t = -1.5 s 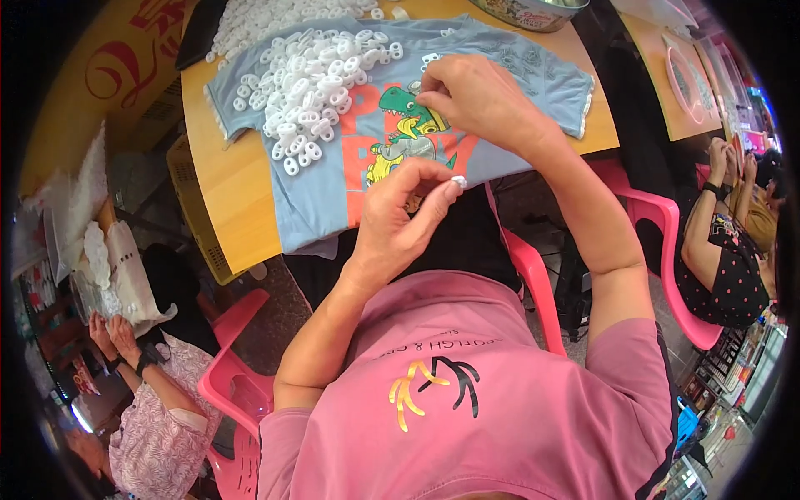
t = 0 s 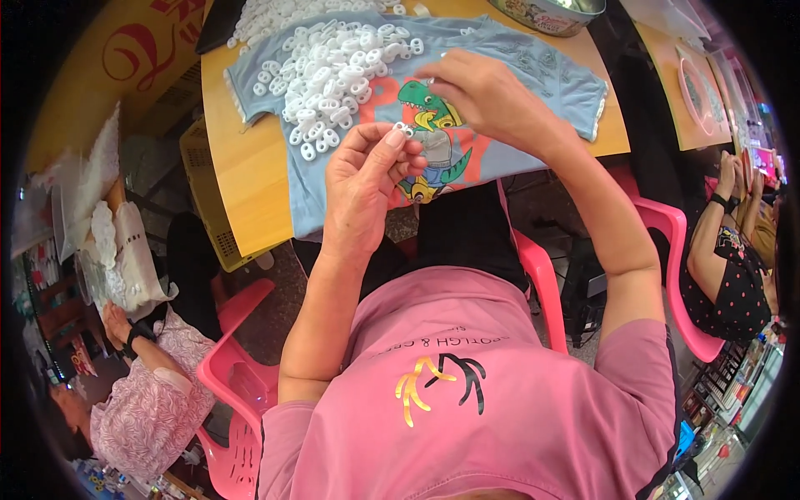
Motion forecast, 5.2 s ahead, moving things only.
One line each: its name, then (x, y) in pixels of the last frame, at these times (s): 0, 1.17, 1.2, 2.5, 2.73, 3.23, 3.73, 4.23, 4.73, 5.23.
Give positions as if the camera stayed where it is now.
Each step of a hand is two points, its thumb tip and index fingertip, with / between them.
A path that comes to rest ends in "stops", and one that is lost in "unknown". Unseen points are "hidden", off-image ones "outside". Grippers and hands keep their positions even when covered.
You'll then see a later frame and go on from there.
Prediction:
white oval two-hole plastic piece: (404, 130) (419, 121) (419, 121) (419, 121) (423, 130) (423, 134) (398, 120) (386, 118) (395, 114) (401, 115)
white oval plastic cover piece: hidden hidden hidden hidden hidden hidden (416, 45) (416, 58) (418, 89) (419, 96)
left hand: (393, 132)/(400, 132) (417, 128)/(416, 126) (417, 128)/(416, 126) (416, 129)/(417, 130) (423, 136)/(421, 135) (424, 139)/(424, 137) (396, 123)/(398, 123) (383, 121)/(388, 120) (390, 122)/(393, 111) (399, 119)/(400, 118)
right hand: (435, 88)/(426, 73) (440, 108)/(428, 114) (439, 109)/(427, 115) (440, 121)/(445, 112) (440, 136)/(451, 130) (435, 137)/(442, 135) (429, 43)/(429, 32) (419, 61)/(415, 48) (428, 92)/(424, 87) (435, 99)/(423, 89)

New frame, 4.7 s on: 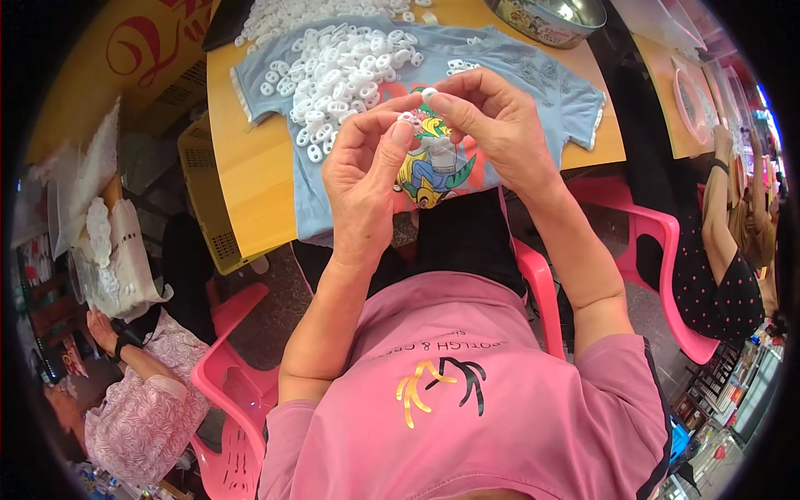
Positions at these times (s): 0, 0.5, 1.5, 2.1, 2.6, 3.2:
white oval two-hole plastic piece: (408, 119) (412, 119) (408, 118) (408, 120) (397, 123) (390, 143)
white oval plastic cover piece: (429, 95) (430, 102) (416, 107) (409, 113) (399, 116) (390, 135)
left hand: (403, 126)/(405, 115) (410, 123)/(410, 123) (407, 122)/(409, 126) (403, 122)/(405, 126) (379, 127)/(393, 110) (366, 147)/(420, 111)
right hand: (439, 98)/(434, 93) (446, 105)/(434, 96) (432, 116)/(427, 98) (426, 120)/(418, 106) (417, 114)/(407, 90) (412, 130)/(412, 80)

